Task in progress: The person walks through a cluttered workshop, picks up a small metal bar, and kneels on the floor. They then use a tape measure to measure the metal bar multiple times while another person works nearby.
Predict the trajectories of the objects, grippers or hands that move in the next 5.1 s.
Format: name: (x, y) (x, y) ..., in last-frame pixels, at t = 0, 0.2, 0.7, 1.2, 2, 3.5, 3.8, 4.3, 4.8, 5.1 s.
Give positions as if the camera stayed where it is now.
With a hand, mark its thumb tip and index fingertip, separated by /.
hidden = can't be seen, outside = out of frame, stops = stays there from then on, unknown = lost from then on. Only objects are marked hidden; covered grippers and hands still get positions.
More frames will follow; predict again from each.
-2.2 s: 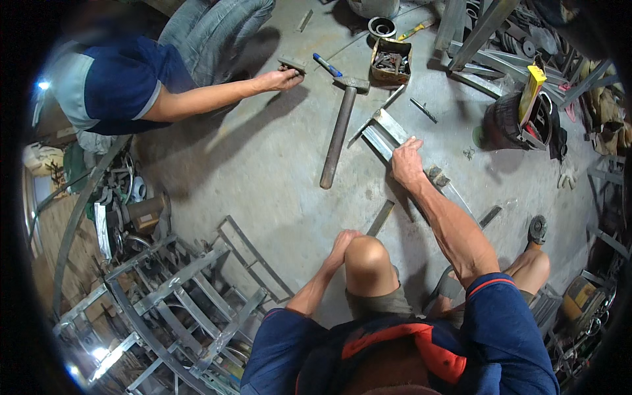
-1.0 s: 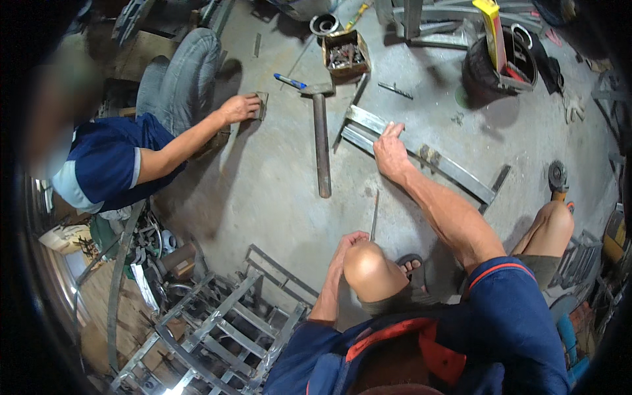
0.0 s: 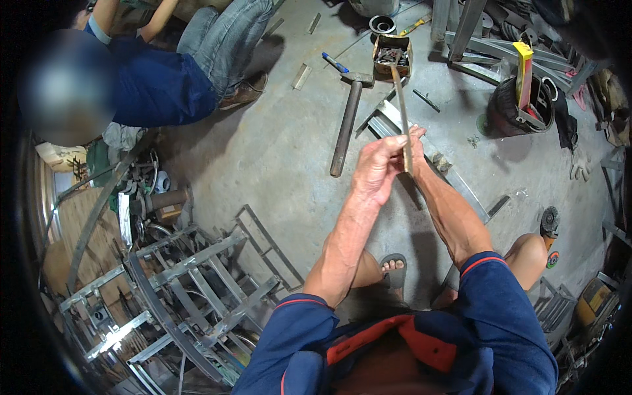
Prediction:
flat rusty metal bar: (403, 118) (418, 128) (412, 110) (369, 137) (337, 123) (344, 105) (347, 103) (344, 101) (343, 107) (339, 117)
galvanized square metal tube: (381, 128) (381, 128) (381, 128) (381, 128) (393, 171) (420, 165) stops
left hand: (399, 136)/(411, 139) (420, 150)/(427, 151) (415, 149)/(417, 139) (355, 192)/(397, 164) (345, 158)/(352, 138) (353, 133)/(356, 125) (354, 131)/(357, 125) (354, 130)/(357, 123) (341, 138)/(359, 126) (332, 155)/(362, 133)
right hand: (400, 146)/(406, 135) (397, 147)/(402, 137) (416, 143)/(421, 134) (451, 156)/(455, 151) (419, 204)/(422, 196) (409, 222)/(419, 217) (413, 221)/(419, 211) (419, 220)/(424, 210) (422, 222)/(427, 214) (424, 224)/(428, 217)

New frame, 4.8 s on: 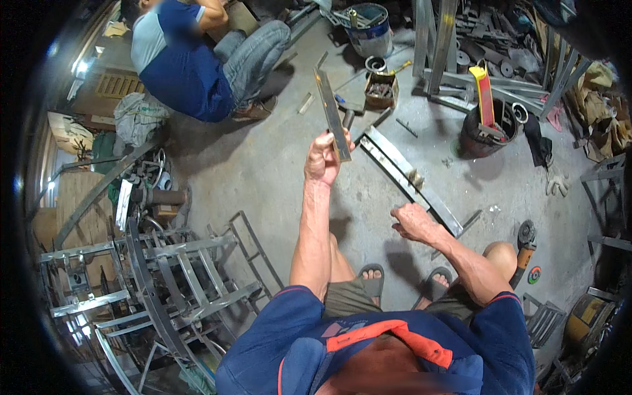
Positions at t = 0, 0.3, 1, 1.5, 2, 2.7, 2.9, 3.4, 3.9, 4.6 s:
flat rusty metal bar: (333, 116) (328, 117) (400, 137) (428, 154) (435, 163) (440, 172) stops
left hand: (328, 137)/(343, 132) (320, 142)/(344, 132) (395, 167)/(392, 158) (415, 182)/(414, 173) (425, 179)/(422, 169) (428, 196)/(433, 178) stops
right hand: (397, 227)/(401, 220) (398, 228)/(402, 221) (418, 165)/(412, 158) (433, 158)/(421, 157) (445, 161)/(431, 160) (452, 168)/(435, 168) (455, 168)/(437, 170) stops

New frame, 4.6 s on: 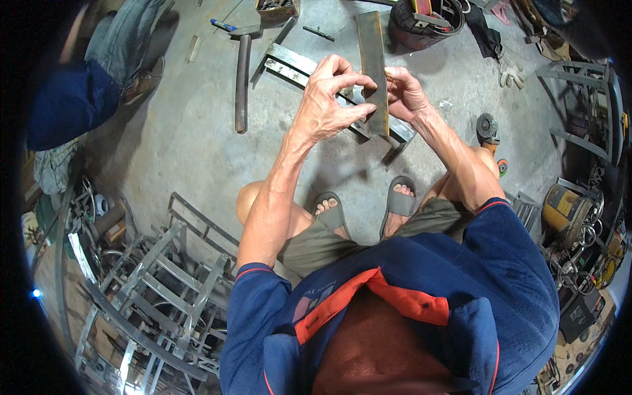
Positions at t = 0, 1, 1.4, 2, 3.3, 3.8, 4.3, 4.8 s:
flat rusty metal bar: (373, 73) (336, 88) (369, 39) outside hidden hidden hidden hidden
left hand: (368, 111)/(370, 85) (331, 101)/(336, 96) (362, 61)/(363, 51) unknown
right hand: (390, 70)/(373, 73) (449, 94)/(436, 83) (461, 192)/(471, 172) (553, 270)/(550, 266) unknown

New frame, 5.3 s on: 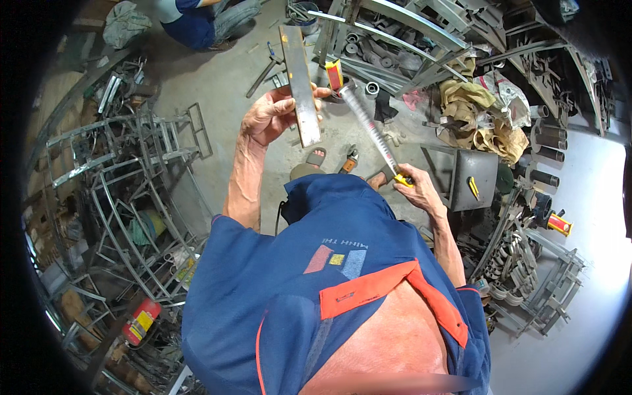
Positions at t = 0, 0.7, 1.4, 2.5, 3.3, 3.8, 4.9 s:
flat rusty metal bar: (300, 85) (330, 90) (327, 82) (332, 81) (343, 92) stops
yellow tape measure: (403, 180) (383, 169) (384, 164) (388, 160) (389, 162) stops
left hand: (292, 103)/(313, 86) (326, 106)/(337, 92) (329, 97)/(339, 80) (333, 95)/(342, 77) (337, 98)/(345, 86) (335, 94)/(347, 87) (335, 93)/(347, 87)
right hand: (397, 185)/(398, 167) (375, 176)/(376, 162) (379, 166)/(383, 154) (381, 164)/(389, 150) (386, 167)/(393, 153) stops

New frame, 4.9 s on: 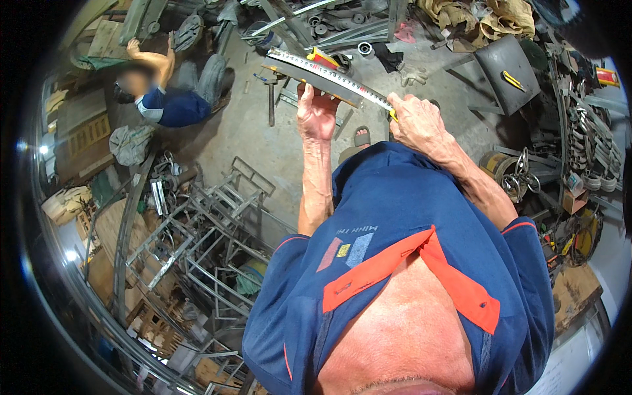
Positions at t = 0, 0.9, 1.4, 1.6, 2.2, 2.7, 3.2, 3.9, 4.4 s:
flat rusty metal bar: (312, 80) (307, 73) (318, 71) (318, 70) (316, 68) (314, 68) (307, 76) (315, 106) (385, 88)
yellow tape measure: (393, 116) (427, 137) (422, 129) (421, 127) (423, 128) (430, 131) (433, 131) (437, 144) (476, 139)
left hand: (304, 87)/(311, 75) (300, 81)/(306, 66) (314, 78)/(313, 72) (314, 78)/(313, 72) (312, 76)/(310, 70) (305, 78)/(309, 65) (293, 88)/(311, 71) (308, 112)/(310, 108) (384, 89)/(386, 90)
right hand: (396, 120)/(395, 103) (425, 139)/(427, 126) (419, 131)/(423, 120) (418, 130)/(422, 119) (420, 131)/(421, 120) (427, 135)/(427, 120) (427, 134)/(428, 119) (432, 141)/(434, 132) (473, 134)/(477, 132)

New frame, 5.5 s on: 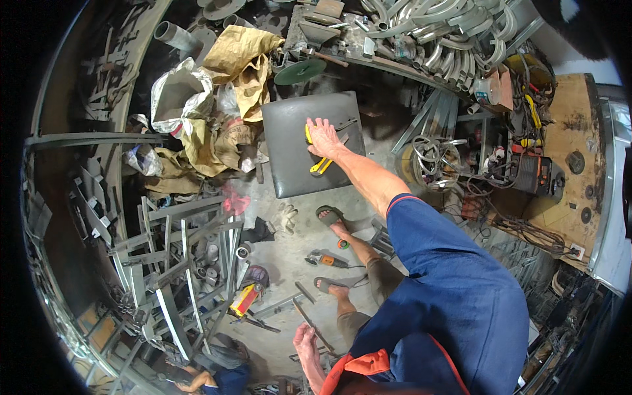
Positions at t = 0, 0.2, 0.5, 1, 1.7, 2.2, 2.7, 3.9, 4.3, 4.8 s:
flat rusty metal bar: (312, 325) (303, 308) (280, 278) (296, 307) (235, 358) (262, 342) (264, 359) (249, 351) (259, 351) (258, 344)
yellow tape measure: (310, 134) (306, 135) (309, 229) (327, 308) (390, 292) (395, 344) (389, 347) (386, 337) (386, 331) (385, 330)
left hand: (312, 331)/(308, 325) (302, 319)/(305, 308) (280, 291)/(283, 272) (297, 324)/(295, 296) (241, 372)/(231, 347) (263, 359)/(254, 330) (270, 368)/(260, 340) (251, 359)/(264, 353) (239, 359)/(261, 347) (237, 351)/(258, 341)
right hand: (313, 145)/(311, 123) (305, 147)/(310, 136) (317, 246)/(302, 207) (339, 317)/(312, 290) (399, 307)/(379, 292) (402, 351)/(373, 339) (391, 355)/(366, 342) (386, 346)/(367, 331) (389, 344)/(366, 323) (388, 343)/(364, 320)

